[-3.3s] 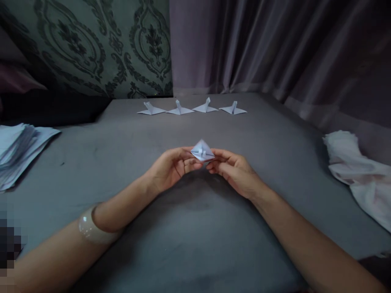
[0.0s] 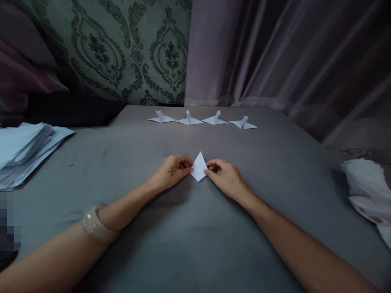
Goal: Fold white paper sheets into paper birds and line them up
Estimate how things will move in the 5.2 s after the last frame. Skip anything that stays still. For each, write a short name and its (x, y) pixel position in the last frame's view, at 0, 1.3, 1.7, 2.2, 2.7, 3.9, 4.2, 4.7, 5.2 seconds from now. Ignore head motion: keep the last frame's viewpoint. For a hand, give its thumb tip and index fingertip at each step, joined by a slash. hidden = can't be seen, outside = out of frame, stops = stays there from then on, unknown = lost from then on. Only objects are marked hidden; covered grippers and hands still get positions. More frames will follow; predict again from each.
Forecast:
partly folded white paper bird: (199, 167) (199, 173) (199, 174) (202, 165) (200, 179) stops
left hand: (193, 169)/(194, 167) (194, 173)/(193, 168) (195, 173)/(193, 167) (197, 166)/(197, 164) (189, 178)/(196, 180) (193, 171)/(192, 170) (196, 174)/(202, 175) (195, 176)/(205, 174) (198, 175)/(196, 165)
right hand: (206, 171)/(206, 166) (204, 174)/(207, 171) (205, 176)/(206, 170) (205, 168)/(206, 160) (215, 177)/(205, 177) (206, 173)/(210, 177) (206, 174)/(206, 173) (208, 173)/(200, 164) (208, 174)/(204, 165)

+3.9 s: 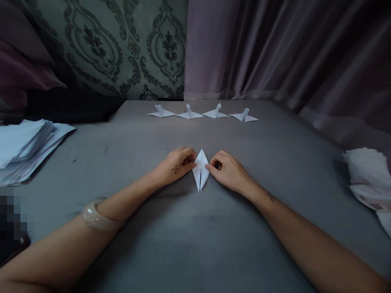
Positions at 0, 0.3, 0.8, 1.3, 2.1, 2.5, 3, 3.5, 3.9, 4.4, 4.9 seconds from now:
partly folded white paper bird: (201, 169) (201, 170) (201, 171) (202, 168) (203, 152) (200, 149) (207, 152) (208, 153) (204, 155) (201, 159) (203, 162)
left hand: (194, 164)/(194, 163) (197, 167)/(204, 167) (197, 168)/(207, 166) (200, 167)/(197, 157) (203, 155)/(203, 154) (199, 152)/(197, 152) (201, 153)/(206, 152) (203, 157)/(205, 152) (199, 153)/(198, 147) (204, 159)/(202, 155) (204, 159)/(198, 157)
right hand: (208, 165)/(212, 169) (208, 166)/(207, 165) (210, 165)/(202, 157) (210, 166)/(205, 158) (206, 150)/(207, 145) (211, 153)/(211, 149) (211, 150)/(207, 149) (212, 151)/(206, 152) (209, 152)/(204, 153) (206, 156)/(202, 155) (202, 160)/(201, 157)

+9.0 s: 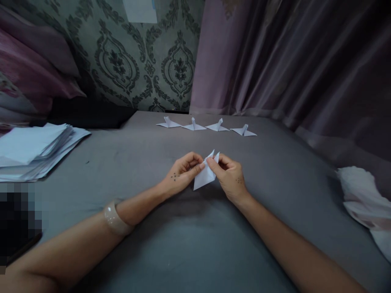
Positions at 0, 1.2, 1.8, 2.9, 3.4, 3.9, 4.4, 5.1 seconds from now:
left hand: (208, 166)/(203, 167) (203, 163)/(202, 165) (202, 163)/(205, 155) (202, 164)/(198, 157) (190, 179)/(200, 172) (196, 171)/(195, 174) (195, 170)/(193, 175) (195, 172)/(192, 173)
right hand: (208, 159)/(209, 166) (215, 161)/(213, 164) (213, 160)/(216, 154) (206, 165)/(207, 163) (208, 174)/(204, 173) (209, 175)/(206, 176) (208, 172)/(210, 175) (207, 170)/(209, 173)

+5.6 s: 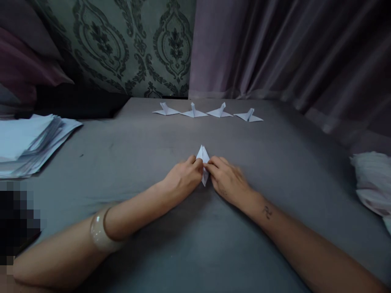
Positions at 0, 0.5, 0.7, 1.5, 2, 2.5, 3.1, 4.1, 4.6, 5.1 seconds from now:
left hand: (198, 171)/(198, 172) (194, 173)/(195, 175) (202, 170)/(196, 173) (209, 174)/(204, 163) (203, 162)/(200, 164) (209, 154)/(203, 151) (203, 163)/(201, 162) (198, 165)/(197, 169) stops
right hand: (211, 171)/(204, 170) (217, 170)/(208, 171) (219, 169)/(210, 170) (218, 160)/(216, 150) (214, 157)/(215, 147) (212, 152)/(213, 149) (210, 164)/(216, 150) (211, 165)/(207, 157) stops

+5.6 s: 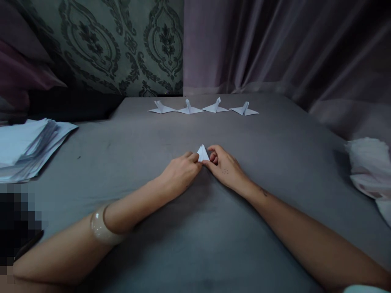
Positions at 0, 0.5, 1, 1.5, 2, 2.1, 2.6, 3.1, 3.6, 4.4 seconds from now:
partly folded white paper bird: (203, 155) (200, 156) (201, 166) (202, 162) stops
left hand: (194, 170)/(199, 170) (189, 161)/(192, 164) (198, 162)/(194, 157) (196, 160)/(196, 161) (197, 160)/(196, 158) (197, 159)/(193, 162) (199, 161)/(190, 164) (199, 159)/(200, 153) (202, 154)/(200, 154) (202, 155)/(203, 156)
right hand: (204, 161)/(206, 152) (207, 164)/(205, 154) (210, 168)/(205, 172) (208, 163)/(207, 154) (204, 163)/(203, 161) (205, 162)/(203, 162) (204, 162)/(202, 161) (217, 155)/(214, 146) (211, 156)/(209, 147) (201, 146)/(204, 146)

